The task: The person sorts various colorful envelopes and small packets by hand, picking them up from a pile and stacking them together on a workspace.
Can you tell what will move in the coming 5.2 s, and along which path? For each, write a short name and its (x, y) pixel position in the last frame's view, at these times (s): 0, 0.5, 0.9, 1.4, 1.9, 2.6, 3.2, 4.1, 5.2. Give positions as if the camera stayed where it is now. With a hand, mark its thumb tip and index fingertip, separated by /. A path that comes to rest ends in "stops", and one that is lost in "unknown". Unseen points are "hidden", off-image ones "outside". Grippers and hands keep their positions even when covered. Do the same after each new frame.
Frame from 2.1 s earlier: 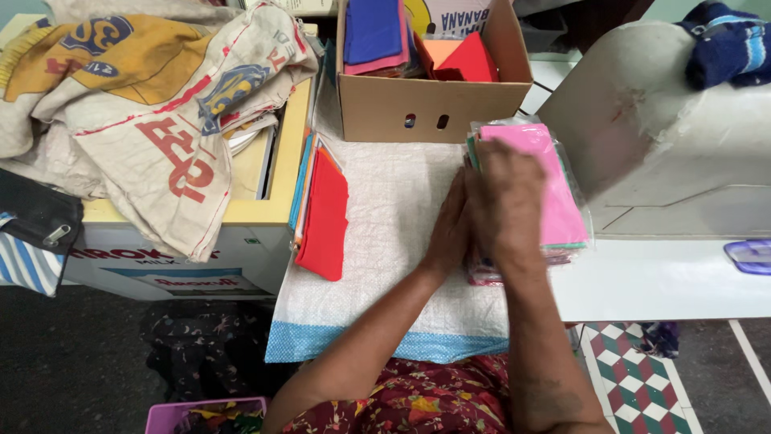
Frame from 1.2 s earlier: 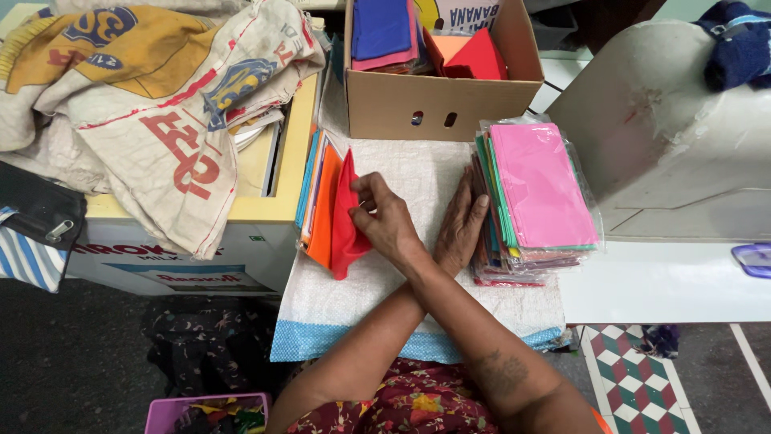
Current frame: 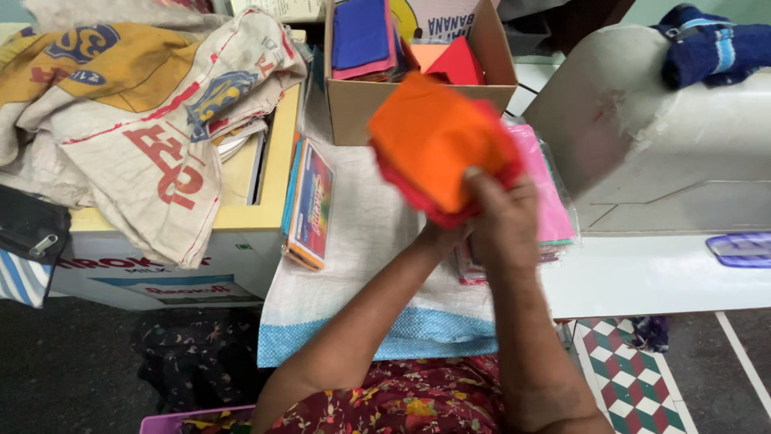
red and orange folded cloth bundle: (441, 147) (550, 133) (534, 127) (519, 171) (513, 170) (511, 169) (515, 179) (525, 181) (525, 181)
light blue and orange packet bunch: (311, 203) (311, 203) (311, 203) (311, 203) (311, 203) (311, 203) (311, 203) hidden (377, 220)
left hand: (489, 183)/(483, 152) (471, 116)/(481, 118) (510, 121)/(498, 72) (489, 164)/(485, 114) (487, 187)/(478, 132) (484, 188)/(472, 146) (478, 195)/(475, 154) (316, 171)/(306, 138) (380, 216)/(343, 177)
right hand: (471, 176)/(474, 145) (565, 153)/(612, 93) (554, 176)/(574, 131) (547, 205)/(556, 176) (537, 227)/(532, 205) (532, 224)/(536, 215) (535, 233)/(531, 219) (462, 167)/(482, 132) (464, 168)/(483, 134)

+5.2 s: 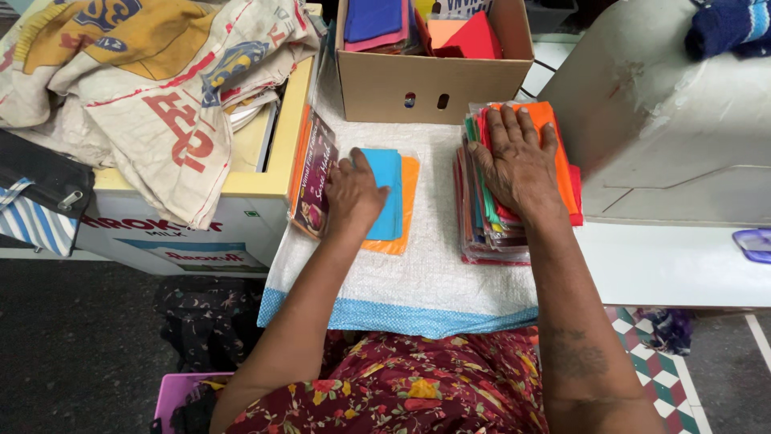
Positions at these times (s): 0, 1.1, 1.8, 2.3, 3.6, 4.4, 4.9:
light blue and orange packet bunch: (383, 197) (405, 199) (415, 196) (422, 196) stops
light orange plastic-wrapped packet: (314, 172) (314, 172) (314, 172) (314, 172) (370, 197) (376, 200) (380, 178)
left hand: (387, 193)/(351, 152) (392, 190)/(372, 168) (403, 190)/(386, 161) (316, 191)/(303, 161) (372, 208)/(343, 182) (360, 194)/(341, 185) (352, 166)/(343, 161)

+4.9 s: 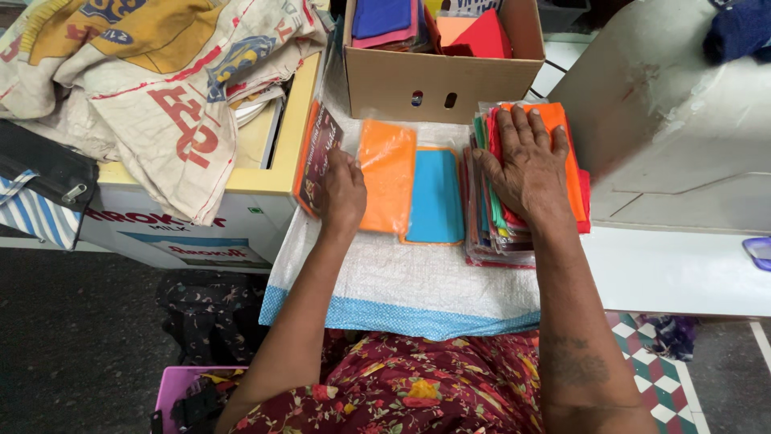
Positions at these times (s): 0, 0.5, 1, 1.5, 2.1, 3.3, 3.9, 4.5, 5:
light orange plastic-wrapped packet: (385, 177) (426, 186) (432, 191) (431, 190) (425, 192) (425, 192) hidden hidden hidden
deep orange plastic-wrapped packet: (318, 157) (318, 157) (318, 157) (318, 157) (318, 157) (367, 156) (424, 190) (429, 182) (429, 182)
left hand: (357, 164)/(349, 159) (403, 187)/(396, 173) (414, 197)/(404, 180) (440, 249)/(449, 194) (405, 222)/(390, 181) (382, 224)/(369, 194) (436, 268)/(421, 234) (424, 191)/(417, 168) (447, 40)/(431, 49)
right hand: (476, 153)/(506, 108) (478, 153)/(506, 108) (476, 154)/(505, 109) (475, 154)/(505, 109) (477, 155)/(506, 110) (479, 154)/(507, 110) (477, 155)/(506, 110) (496, 137)/(521, 102) (486, 151)/(513, 111)

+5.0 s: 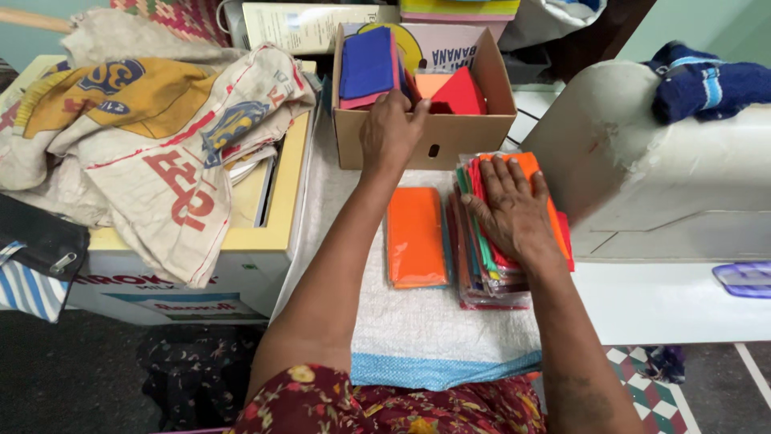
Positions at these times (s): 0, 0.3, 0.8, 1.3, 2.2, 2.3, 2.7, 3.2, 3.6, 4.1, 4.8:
rust red folded cloth: (410, 84) (403, 59) (367, 110) (384, 209) (407, 205) (411, 209) (413, 237) (413, 235) (441, 264) stops
left hand: (423, 101)/(409, 108) (413, 76)/(408, 80) (352, 144)/(344, 131) (375, 220)/(375, 218) (394, 234)/(403, 224) (396, 245)/(408, 237) (412, 280)/(407, 252) (441, 245)/(433, 211) (432, 255)/(417, 211) (399, 117)/(385, 104) (361, 72)/(365, 73)

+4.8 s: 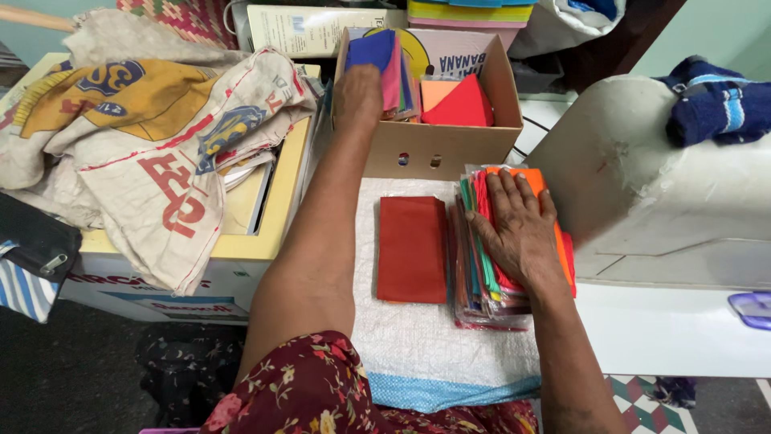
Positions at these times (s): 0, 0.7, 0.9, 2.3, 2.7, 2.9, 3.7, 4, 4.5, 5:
royal blue folded cloth: (370, 57) (405, 231) (402, 240) (404, 262) (410, 257) (412, 258) (408, 257) (403, 260) (399, 262) (406, 248)
left hand: (365, 79)/(369, 80) (407, 255)/(414, 241) (415, 268)/(417, 258) (418, 260)/(373, 223) (403, 241)/(384, 226) (404, 239)/(386, 230) (393, 233)/(381, 225) (405, 247)/(374, 226) (437, 330)/(413, 247) (424, 303)/(414, 255)

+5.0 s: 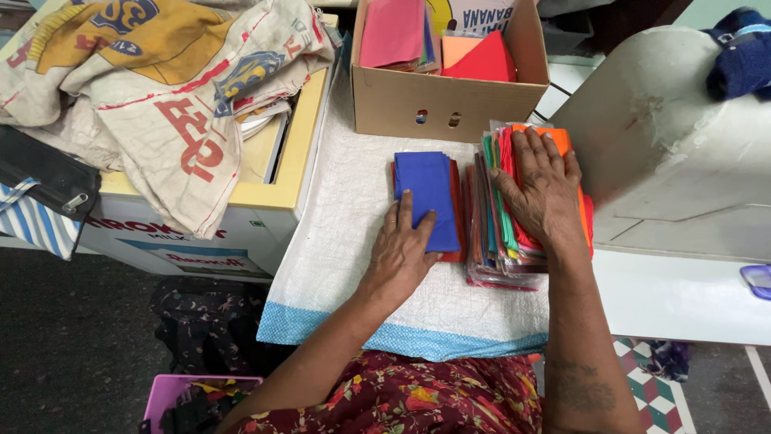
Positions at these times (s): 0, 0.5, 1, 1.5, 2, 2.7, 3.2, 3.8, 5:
pink plastic-wrapped packet: (393, 30) (393, 30) (393, 30) (395, 17) (396, 14) (427, 12) (431, 196) (436, 203) (434, 209)
left hand: (440, 260)/(432, 212) (435, 209)/(393, 165) (434, 203)/(397, 157) (422, 52)/(408, 34) (405, 40)/(400, 45) (403, 36)/(402, 28) (437, 239)/(442, 227) (460, 231)/(446, 218) (396, 40)/(399, 36)

